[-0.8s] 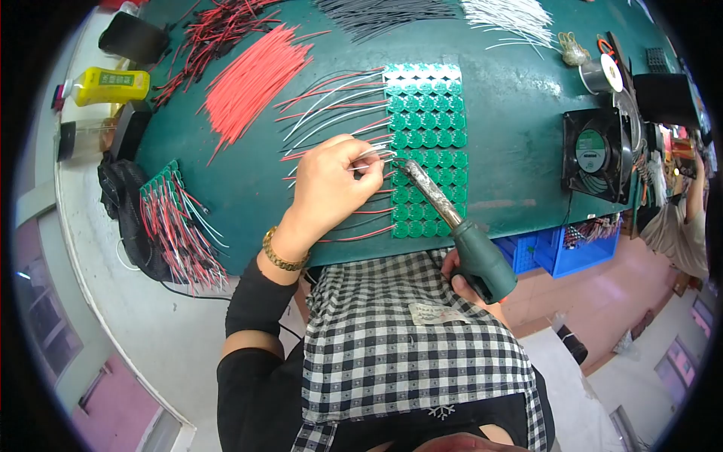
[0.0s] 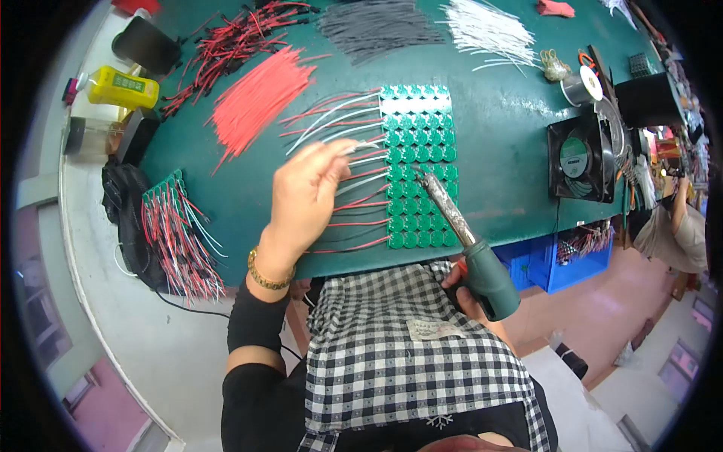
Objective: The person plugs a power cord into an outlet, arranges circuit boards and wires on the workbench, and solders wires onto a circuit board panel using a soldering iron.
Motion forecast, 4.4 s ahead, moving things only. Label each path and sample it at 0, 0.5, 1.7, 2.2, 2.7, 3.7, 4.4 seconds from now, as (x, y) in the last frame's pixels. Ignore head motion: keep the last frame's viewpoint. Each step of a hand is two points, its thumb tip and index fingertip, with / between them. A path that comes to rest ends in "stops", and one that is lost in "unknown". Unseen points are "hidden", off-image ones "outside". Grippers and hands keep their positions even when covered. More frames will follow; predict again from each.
soldering iron with green handle: (476, 247) (469, 252) (457, 256) (467, 258) (463, 265) (465, 270) (458, 268)
small bunch of white wires: (345, 153) (357, 198) (355, 207) stops
left hand: (346, 160)/(355, 145) (365, 201)/(362, 196) (366, 199)/(355, 201) (364, 199)/(356, 200) (375, 213)/(372, 208) stops
right hand: (455, 288)/(454, 278) (451, 294)/(451, 270) (434, 297)/(438, 287) (445, 305)/(452, 268) (438, 307)/(445, 302) (443, 315)/(446, 278) (440, 311)/(442, 301)

